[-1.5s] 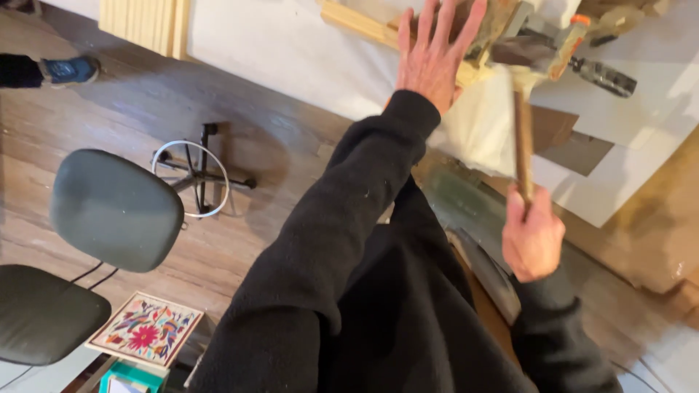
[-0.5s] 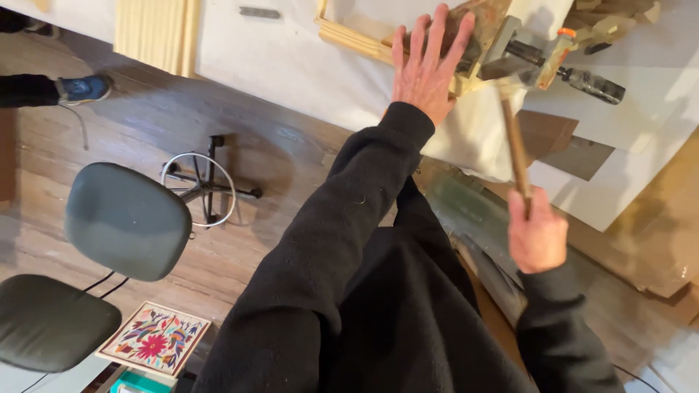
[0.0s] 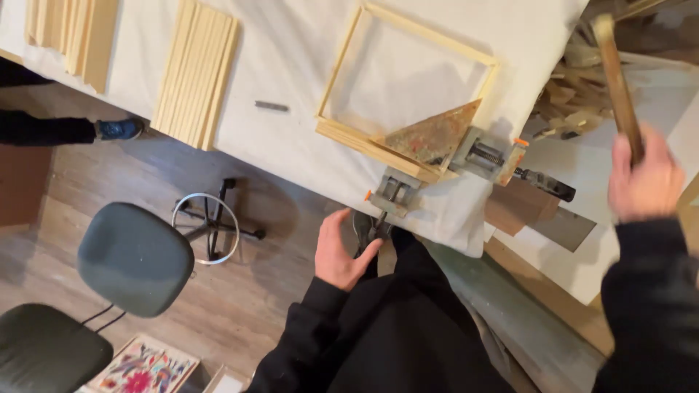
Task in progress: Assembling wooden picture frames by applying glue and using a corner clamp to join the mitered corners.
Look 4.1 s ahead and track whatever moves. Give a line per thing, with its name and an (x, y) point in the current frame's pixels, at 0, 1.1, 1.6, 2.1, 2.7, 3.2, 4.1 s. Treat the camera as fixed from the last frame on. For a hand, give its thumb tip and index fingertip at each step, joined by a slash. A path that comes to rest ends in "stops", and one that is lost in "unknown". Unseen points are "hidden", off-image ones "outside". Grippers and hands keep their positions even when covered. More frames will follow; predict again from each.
rusty triangular metal plate: (435, 136) (435, 136) (435, 136) (435, 136) (435, 136) (435, 136) (421, 79)
black clamp screw handle: (369, 236) (377, 233) (372, 232) (374, 240) (370, 244) (363, 246) (352, 249)
black clamp screw handle: (548, 184) (542, 160) (559, 167) (561, 168) (562, 159) (543, 155) (543, 155)
left hand: (380, 239)/(349, 208) (395, 241)/(384, 246) (366, 238)/(376, 240) (378, 236)/(371, 234) (368, 238)/(389, 244) (440, 156)/(398, 110) (416, 117)/(395, 60)
right hand: (621, 141)/(634, 133) (536, 166)/(547, 163) (569, 163)/(555, 181) (571, 170)/(564, 170) (556, 173)/(576, 169) (589, 165)/(604, 165) (540, 91)/(551, 79)

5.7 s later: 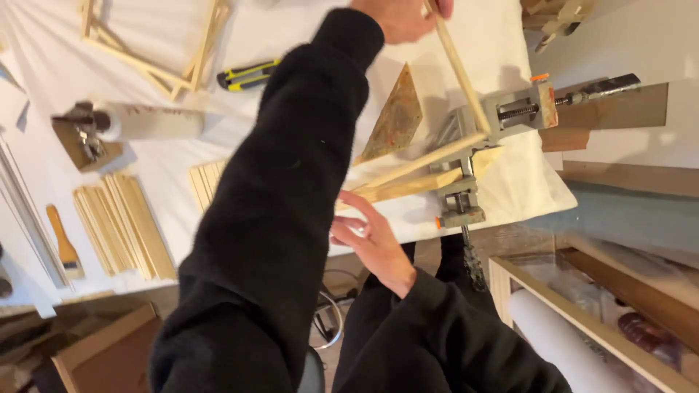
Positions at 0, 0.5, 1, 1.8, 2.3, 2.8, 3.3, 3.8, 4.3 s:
rectangular wooden picture frame: (399, 98) (379, 112) (405, 109) stops
yellow and black utility knife: (251, 75) (251, 75) (249, 83) (506, 255) (540, 214) (532, 229) (535, 233) (540, 229) (543, 235)
left hand: (437, 16)/(443, 13) (433, 52)/(440, 49) (310, 72)/(312, 42) (505, 256)/(501, 220) (456, 204)/(471, 180) (465, 200)/(474, 179) (465, 200)/(473, 180) (463, 200)/(469, 178) (466, 253)/(462, 250)
right hand: (334, 229)/(334, 196) (326, 196)/(322, 177) (372, 268)/(362, 254) (509, 233)/(505, 209) (513, 189)/(521, 172) (516, 201)/(514, 181) (513, 209)/(511, 190) (513, 202)/(514, 185) (505, 243)/(491, 228)

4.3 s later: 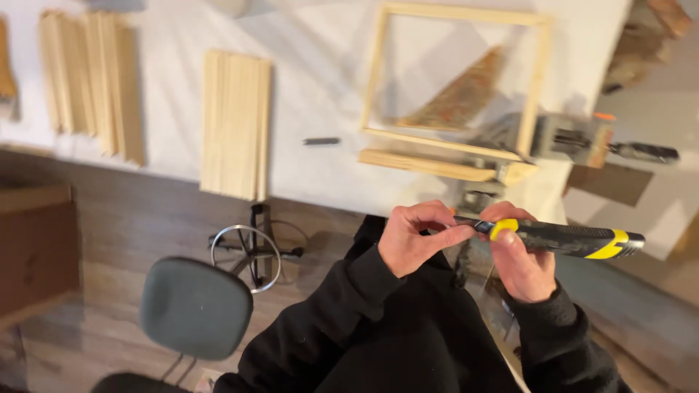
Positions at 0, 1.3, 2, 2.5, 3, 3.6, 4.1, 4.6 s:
rectangular wooden picture frame: (457, 79) (448, 76) (463, 73) (454, 83) (460, 76) (473, 69) (472, 62) (472, 62)
rusty triangular metal plate: (459, 98) (459, 98) (459, 98) (459, 98) (456, 78) (519, 103) (509, 109) (510, 118)
yellow and black utility knife: (552, 237) outside stops
left hand: (464, 234)/(459, 231) (334, 159)/(330, 140) (354, 115)/(357, 88) (359, 122)/(355, 104) (425, 86)/(433, 62) (486, 103)/(504, 70) (477, 110)/(494, 80) (475, 132)/(478, 89)
right hand: (507, 235)/(496, 218) (532, 12)/outside (563, 28)/(558, 21) (542, 47)/(544, 28) (529, 46)/(538, 56) (535, 39)/(539, 53) (546, 42)/(554, 50) (505, 154)/(495, 110)

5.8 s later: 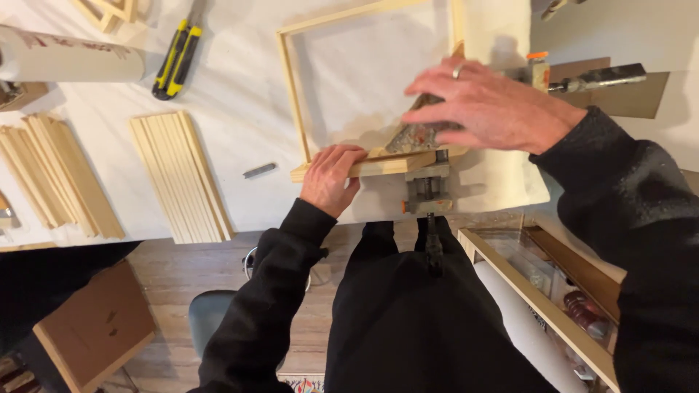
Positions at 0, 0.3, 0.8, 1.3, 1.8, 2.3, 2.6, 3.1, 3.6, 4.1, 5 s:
rectangular wooden picture frame: (377, 85) (377, 85) (377, 85) (377, 85) (377, 85) (377, 85) (377, 85) (377, 85) (377, 85) (377, 85) (383, 60)
rusty triangular metal plate: (424, 129) (429, 125) (424, 114) (451, 77) stops
thick mitered wooden spacer block: (366, 167) (367, 168) (398, 160) (398, 164) (390, 165) (386, 167) (387, 164) (395, 158) stops
black clamp screw handle: (435, 253) (435, 253) (435, 253) (422, 253) (420, 255) (414, 259) (415, 257) (412, 251) (417, 251) (428, 240) (428, 240)
left hand: (353, 179)/(363, 155) (353, 182)/(358, 169) (397, 178)/(424, 157) (404, 176)/(414, 163) (400, 175)/(409, 162) (395, 177)/(404, 164) (395, 172)/(405, 161) (395, 175)/(407, 160) (402, 174)/(412, 160) (464, 169)/(476, 131) (462, 154)/(476, 115)
right hand: (446, 145)/(409, 118) (450, 143)/(420, 118) (442, 136)/(414, 111) (417, 272)/(435, 252) (412, 271)/(434, 256) (418, 262)/(417, 250) (428, 261)/(413, 250) (420, 255)/(399, 259) (432, 252)/(404, 251) outside outside

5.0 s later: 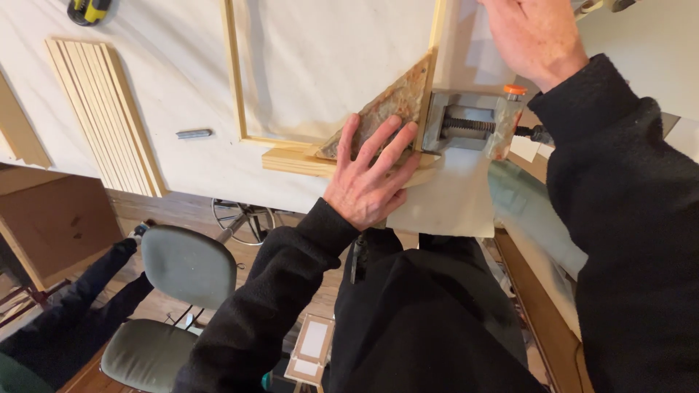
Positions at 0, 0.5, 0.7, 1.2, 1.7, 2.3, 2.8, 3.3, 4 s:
rectangular wooden picture frame: (333, 68) (332, 65) (333, 63) (330, 68) (323, 78) stops
black clamp screw handle: (541, 134) (541, 134) (541, 134) (541, 134) (541, 134) (557, 132) (564, 133) (563, 131) (548, 139)
right hand: outside/(506, 12) outside/(490, 13) outside/(488, 13) outside/(482, 9) (529, 153)/(550, 115) (582, 127)/(583, 156) (575, 122)/(566, 149) (582, 120)/(574, 149) (555, 141)/(546, 132)

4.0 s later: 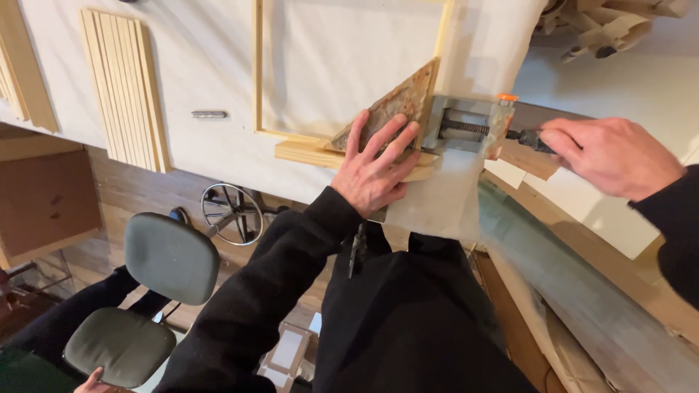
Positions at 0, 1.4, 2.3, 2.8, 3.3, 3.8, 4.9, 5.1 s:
rectangular wooden picture frame: (349, 66) (349, 66) (349, 66) (349, 66) (313, 70) stops
thick mitered wooden spacer block: (352, 159) (352, 159) (352, 159) (381, 166) (334, 166) (317, 162) stops
black clamp screw handle: (357, 253) (358, 260) (341, 259) hidden hidden hidden hidden hidden
left hand: (400, 183)/(415, 154) (395, 179)/(404, 146) (375, 185)/(389, 157) (368, 178)/(396, 149) (273, 139)/(291, 137) stops
right hand: (555, 145)/(546, 136) (382, 259)/(362, 253) (338, 271)/(332, 264) (315, 194)/(384, 181) (327, 182)/(392, 177) (329, 184)/(374, 176) (398, 169)/(410, 169) (394, 162)/(405, 162)

